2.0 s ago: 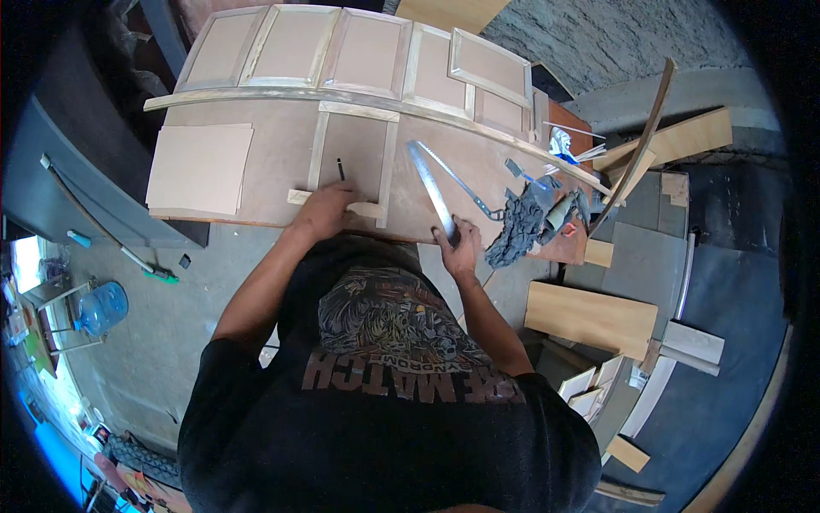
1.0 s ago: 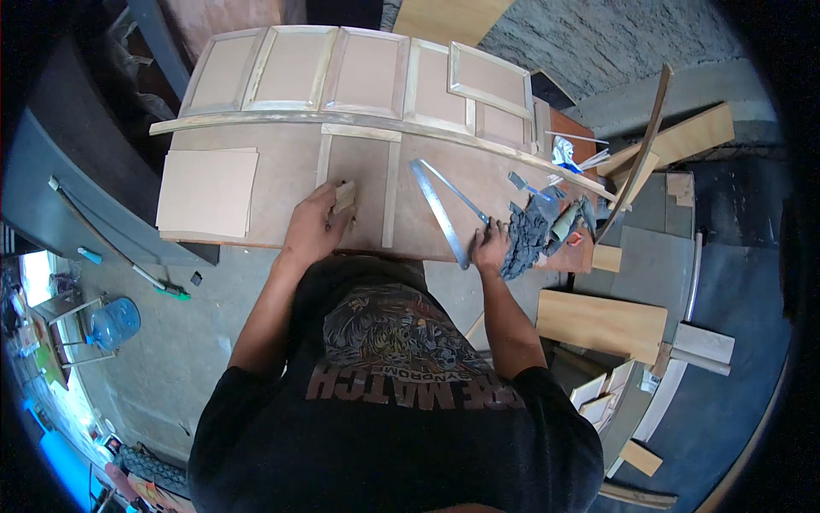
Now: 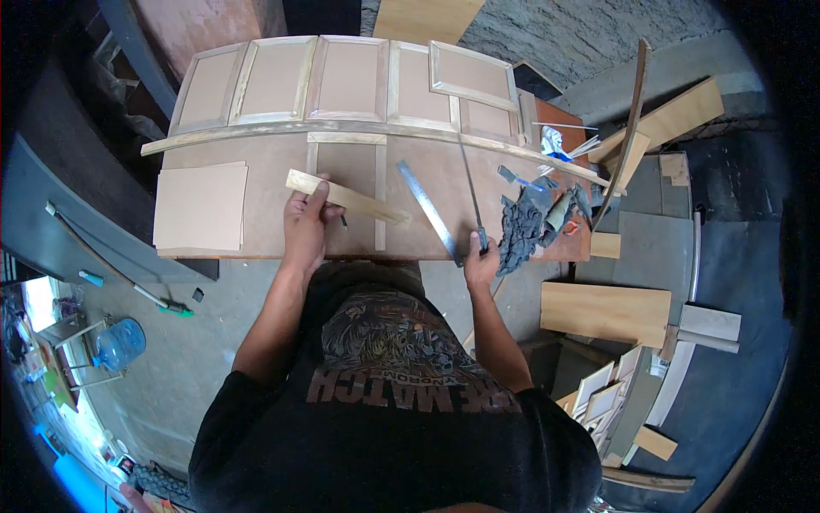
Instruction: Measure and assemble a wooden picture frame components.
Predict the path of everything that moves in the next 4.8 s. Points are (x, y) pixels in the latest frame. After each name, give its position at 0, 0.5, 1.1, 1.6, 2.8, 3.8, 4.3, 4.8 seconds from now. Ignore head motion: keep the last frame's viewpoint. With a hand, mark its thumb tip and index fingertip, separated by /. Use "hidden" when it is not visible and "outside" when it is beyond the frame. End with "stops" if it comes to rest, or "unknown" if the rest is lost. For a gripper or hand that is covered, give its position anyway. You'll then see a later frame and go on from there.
short wooden strip: (348, 199) (375, 207) (391, 208) (395, 201) (373, 185) (399, 199) (392, 202) (384, 202)
narrow hand saw with dark handle: (474, 199) (428, 165) (438, 164) (448, 155) (487, 167) (503, 167) (496, 166) (486, 162)
left hand: (320, 182)/(329, 177) (351, 192)/(351, 183) (374, 200)/(370, 183) (381, 205)/(380, 175) (390, 199)/(377, 183) (343, 210)/(343, 191) (344, 207)/(337, 198) (338, 207)/(332, 198)
right hand: (476, 234)/(480, 238) (429, 220)/(436, 233) (411, 235)/(423, 221) (417, 227)/(434, 235) (434, 215)/(447, 224) (461, 204)/(471, 215) (452, 203)/(464, 215) (445, 201)/(455, 214)

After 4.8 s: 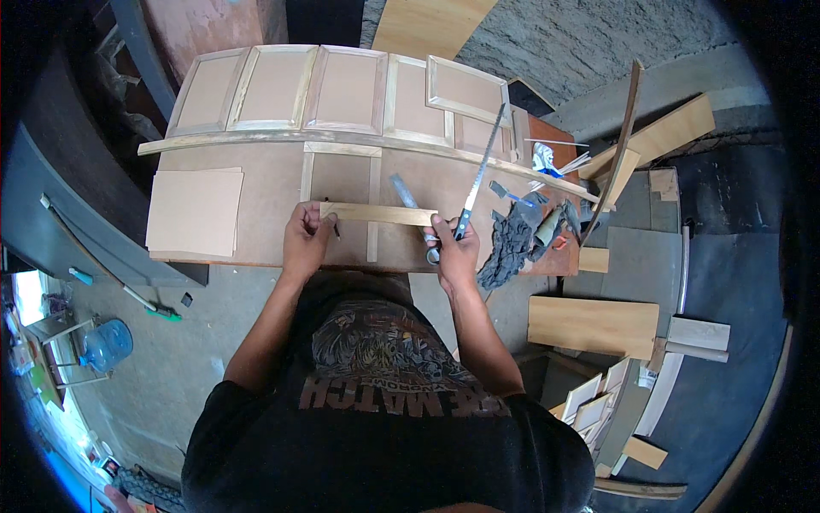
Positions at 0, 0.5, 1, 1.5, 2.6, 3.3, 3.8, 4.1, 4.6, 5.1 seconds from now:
short wooden strip: (378, 214) (366, 211) (358, 209) (347, 220) (334, 256) stops
narrow hand saw with dark handle: (479, 177) (462, 174) (445, 171) (424, 180) (384, 212) (387, 212) (392, 210) (387, 220) (392, 214) (394, 213)
left hand: (332, 217)/(326, 208) (323, 209)/(314, 197) (331, 208)/(302, 183) (318, 207)/(297, 195) (290, 255)/(288, 247) (295, 256)/(291, 244) (298, 253)/(292, 238) (324, 251)/(323, 232) (334, 260)/(339, 240) (332, 261)/(338, 243)
right hand: (437, 215)/(447, 228) (423, 220)/(434, 229) (411, 226)/(424, 234) (397, 235)/(410, 242) (381, 260)/(387, 257) (383, 261)/(388, 258) (392, 259)/(395, 258) stops

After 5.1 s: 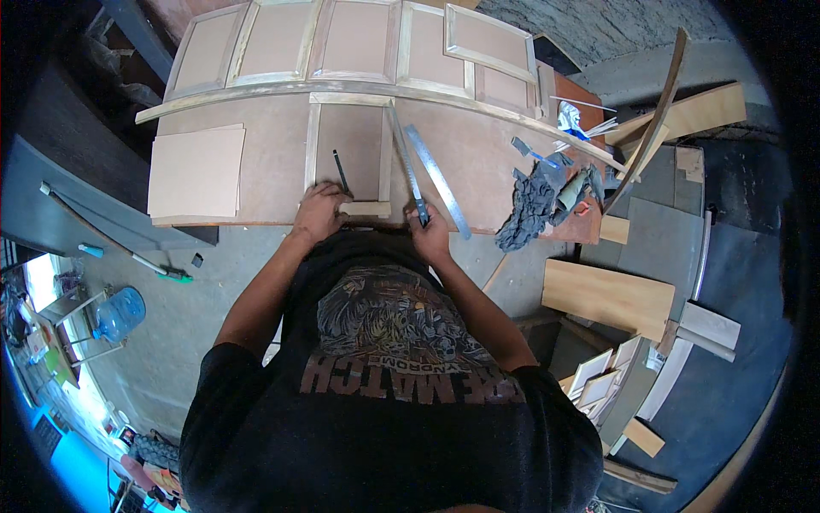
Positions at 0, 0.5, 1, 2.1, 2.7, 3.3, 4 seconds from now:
short wooden strip: (347, 208) (347, 206) (347, 209) (347, 209) (347, 208) (363, 203) (379, 191)
narrow hand saw with dark handle: (409, 167) (413, 169) (412, 170) (404, 167) (405, 163) (422, 152) (467, 154)
left hand: (341, 217)/(348, 198) (340, 215)/(348, 198) (341, 216)/(348, 200) (340, 216)/(349, 200) (339, 216)/(349, 199) (351, 210)/(364, 193) (399, 213)/(411, 195)
right hand: (411, 213)/(413, 216) (413, 216)/(417, 217) (411, 218)/(415, 219) (404, 215)/(409, 214) (402, 211)/(412, 213) (404, 204)/(417, 204) (428, 206)/(438, 211)

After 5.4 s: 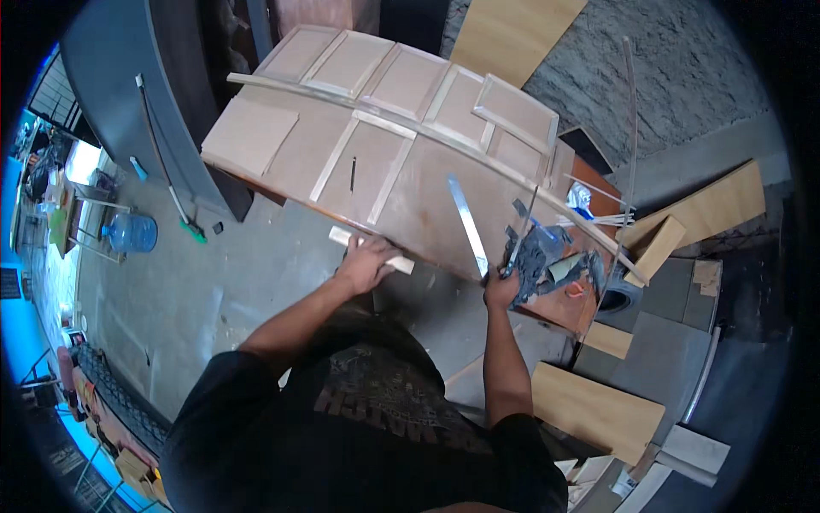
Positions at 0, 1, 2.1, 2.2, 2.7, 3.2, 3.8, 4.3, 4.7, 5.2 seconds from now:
short wooden strip: (372, 250) (421, 203) (419, 197) (419, 198) (420, 198) hidden hidden hidden hidden hidden
narrow hand saw with dark handle: (520, 237) (445, 255) (438, 248) (437, 250) (436, 251) (437, 248) (437, 250) (440, 239) (439, 248) (439, 250)
left hand: (390, 269)/(396, 253) (432, 232)/(441, 210) (436, 224)/(426, 191) (436, 222)/(425, 190) (438, 222)/(433, 191) unknown
right hand: (490, 263)/(501, 272) (437, 294)/(446, 280) (429, 295)/(439, 281) (428, 297)/(436, 283) (429, 303)/(436, 286) (429, 299)/(437, 283) (429, 301)/(437, 286) (434, 288)/(441, 272) (432, 300)/(439, 284) (434, 301)/(441, 285)

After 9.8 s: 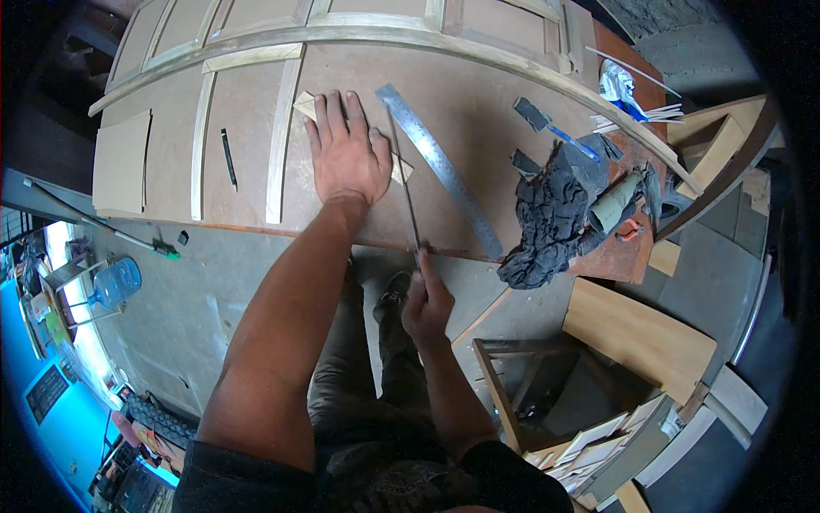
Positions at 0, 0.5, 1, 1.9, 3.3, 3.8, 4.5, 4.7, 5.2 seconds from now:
narrow hand saw with dark handle: (406, 187) (412, 217) (403, 179) (414, 212) (404, 211) (410, 190) (407, 177) (410, 210) (406, 171)
right hand: (419, 275)/(425, 250) (423, 299)/(427, 276) (416, 266)/(420, 239) (422, 292)/(427, 269) (416, 293)/(414, 270) (418, 275)/(420, 251) (418, 266)/(419, 241) (415, 299)/(419, 276) (419, 259)/(418, 233)

